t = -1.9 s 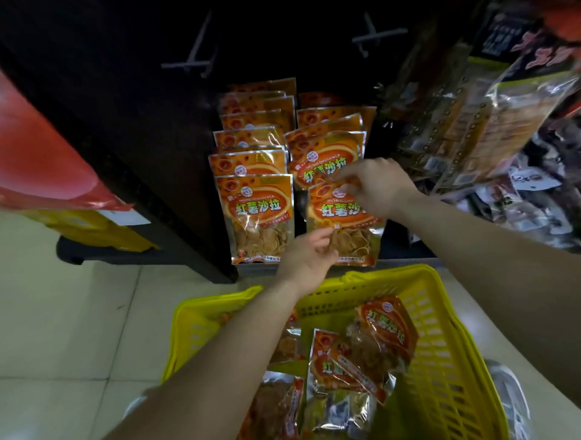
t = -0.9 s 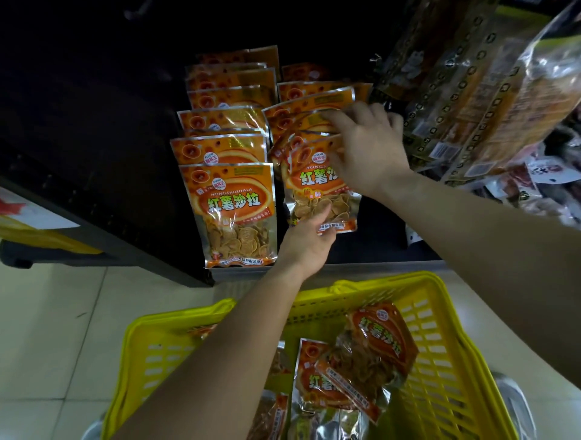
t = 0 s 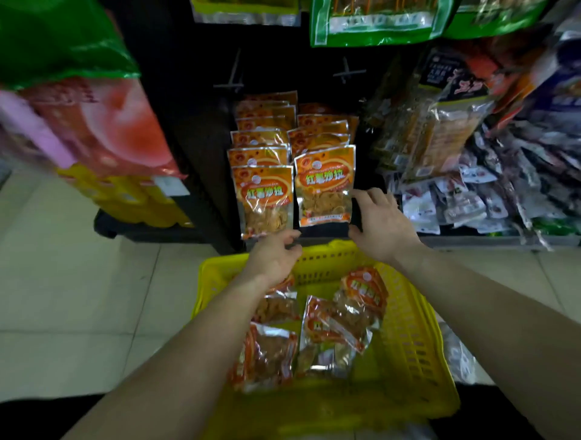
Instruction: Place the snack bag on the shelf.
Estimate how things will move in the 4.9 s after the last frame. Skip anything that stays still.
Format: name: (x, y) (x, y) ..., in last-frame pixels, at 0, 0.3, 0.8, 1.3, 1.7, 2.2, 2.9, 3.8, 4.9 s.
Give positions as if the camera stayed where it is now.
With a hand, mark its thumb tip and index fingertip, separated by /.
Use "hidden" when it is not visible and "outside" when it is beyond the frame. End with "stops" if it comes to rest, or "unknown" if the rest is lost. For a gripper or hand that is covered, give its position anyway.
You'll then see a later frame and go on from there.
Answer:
orange sweet potato snack bag: (277, 301) (277, 301) (267, 292) (301, 311) (313, 308) (307, 310) (300, 300) (274, 209) (294, 132)
orange sweet potato snack bag: (354, 305) (354, 305) (354, 305) (354, 305) (354, 305) (355, 301) (344, 307) (328, 283) (317, 234)
left hand: (300, 244)/(300, 232) (281, 314)/(278, 299) (260, 314)/(255, 304) (280, 307)/(270, 303) (300, 294)/(298, 300) (295, 296)/(294, 299) (283, 281)/(284, 302) (236, 207)/(248, 206) (250, 158)/(257, 157)
right hand: (351, 225)/(353, 191) (341, 304)/(343, 280) (281, 291)/(290, 287) (322, 311)/(321, 308) (351, 305)/(358, 294) (366, 312)/(384, 287) (361, 291)/(363, 285) (359, 225)/(361, 216) (348, 150)/(367, 151)

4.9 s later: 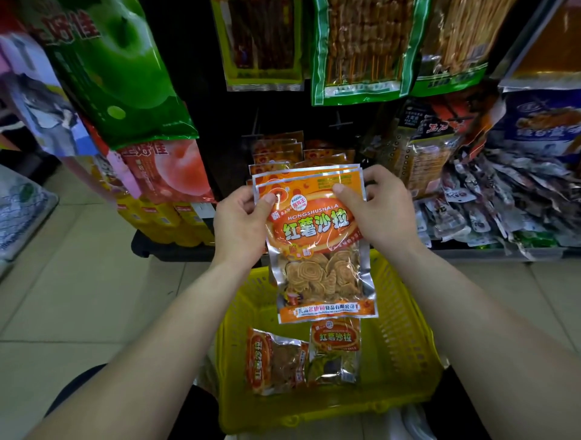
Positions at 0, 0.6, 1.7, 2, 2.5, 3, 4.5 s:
orange sweet potato snack bag: (300, 172) (297, 181) (342, 168) (361, 216) (317, 193) (322, 192) hidden
orange sweet potato snack bag: (318, 243) (311, 236) (356, 205) (338, 204) (327, 216) (328, 216) hidden
left hand: (269, 190)/(274, 190) (272, 190)/(277, 200) (290, 236)/(290, 232) (298, 235)/(303, 228) (326, 235)/(327, 221) (323, 239)/(324, 225) (286, 340)/(277, 326)
right hand: (337, 183)/(351, 183) (338, 191)/(338, 194) (364, 176)/(364, 167) (346, 184)/(344, 175) (328, 198)/(327, 190) (338, 199)/(337, 180) (340, 331)/(345, 314)

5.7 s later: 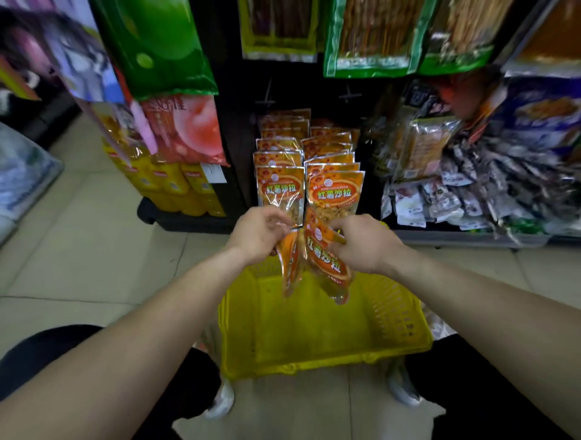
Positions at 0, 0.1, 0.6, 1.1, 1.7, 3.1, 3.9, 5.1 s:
orange sweet potato snack bag: (289, 257) (288, 240) (290, 235) (287, 224) (305, 209) (277, 203) (281, 187) (290, 213)
orange sweet potato snack bag: (327, 257) (325, 247) (315, 233) (304, 236) (318, 210) (308, 211) (343, 216) (312, 216)
left hand: (288, 226)/(291, 225) (289, 210)/(293, 197) (281, 191)/(294, 168) (285, 184)/(288, 179) (310, 196)/(307, 187) (292, 183)/(284, 176) (275, 177)/(275, 171) (291, 190)/(310, 184)
right hand: (323, 242)/(325, 241) (321, 234)/(315, 227) (306, 211)/(288, 203) (299, 204)/(290, 211) (323, 194)/(325, 201) (315, 195)/(324, 171) (341, 186)/(351, 189) (308, 205)/(311, 186)

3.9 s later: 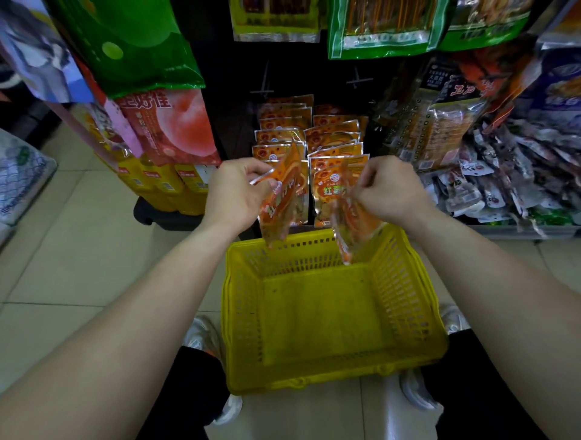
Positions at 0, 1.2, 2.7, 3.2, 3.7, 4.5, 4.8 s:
orange sweet potato snack bag: (283, 195) (294, 224) (263, 209) (292, 196) (287, 226) (288, 270) (289, 269)
orange sweet potato snack bag: (354, 220) (319, 223) (326, 209) (310, 212) (309, 206) (329, 218) (330, 219)
left hand: (276, 181)/(276, 174) (295, 195)/(316, 188) (257, 183)/(252, 199) (300, 204)/(300, 189) (296, 186)/(304, 181) (316, 214)/(310, 210) (314, 241)/(311, 212)
right hand: (351, 187)/(363, 191) (314, 212)/(317, 189) (340, 180)/(338, 180) (315, 190)/(307, 198) (314, 189)/(334, 176) (348, 165)/(348, 167) (350, 167)/(350, 168)

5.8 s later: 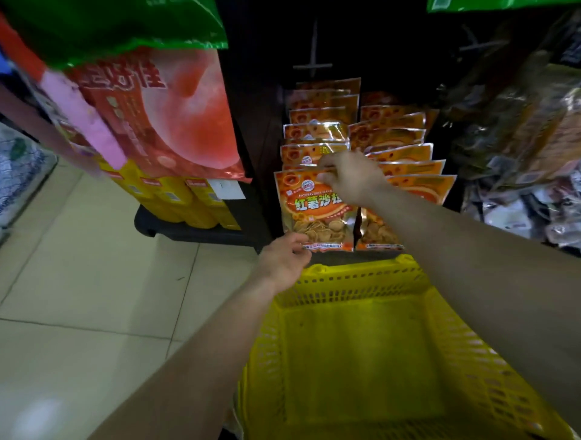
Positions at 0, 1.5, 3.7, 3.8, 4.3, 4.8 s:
orange sweet potato snack bag: hidden hidden (321, 175) (323, 177) (315, 175) (327, 192)
orange sweet potato snack bag: (316, 209) (319, 201) (322, 217) (323, 219) (323, 217) (330, 228)
left hand: (309, 249)/(309, 238) (332, 228)/(324, 236) (328, 244)/(319, 223) (328, 242)/(318, 216) (318, 231)/(313, 207) (311, 223)/(304, 193)
right hand: (318, 175)/(316, 166) (319, 167)/(318, 158) (324, 196)/(326, 162) (327, 200)/(326, 157) (306, 192)/(321, 172) (321, 170)/(310, 165)

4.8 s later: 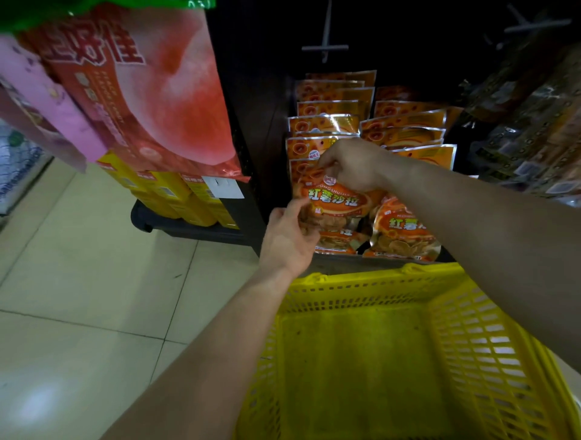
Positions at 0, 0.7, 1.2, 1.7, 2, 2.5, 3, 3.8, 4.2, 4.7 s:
orange sweet potato snack bag: (404, 227) (404, 227) (404, 227) (408, 230) (407, 218) (409, 215) (406, 211) stops
orange sweet potato snack bag: (334, 195) (321, 194) (354, 178) stops
orange sweet potato snack bag: (334, 240) (334, 240) (334, 240) (351, 223) (347, 222) (347, 211) (345, 205) stops
left hand: (315, 227)/(309, 194) (318, 217)/(317, 205) (325, 232)/(300, 177) (339, 231)/(320, 172) (340, 231)/(330, 199) (336, 237)/(336, 178) (337, 238)/(336, 171) (330, 237)/(328, 175) (340, 220)/(339, 165) (355, 197)/(349, 124)
right hand: (329, 170)/(317, 164) (313, 177)/(306, 163) (398, 204)/(410, 162) (418, 225)/(420, 188) (433, 206)/(433, 170) (398, 245)/(402, 180) (389, 242)/(393, 165) (379, 240)/(385, 165) (397, 228)/(417, 149) (373, 206)/(389, 128)

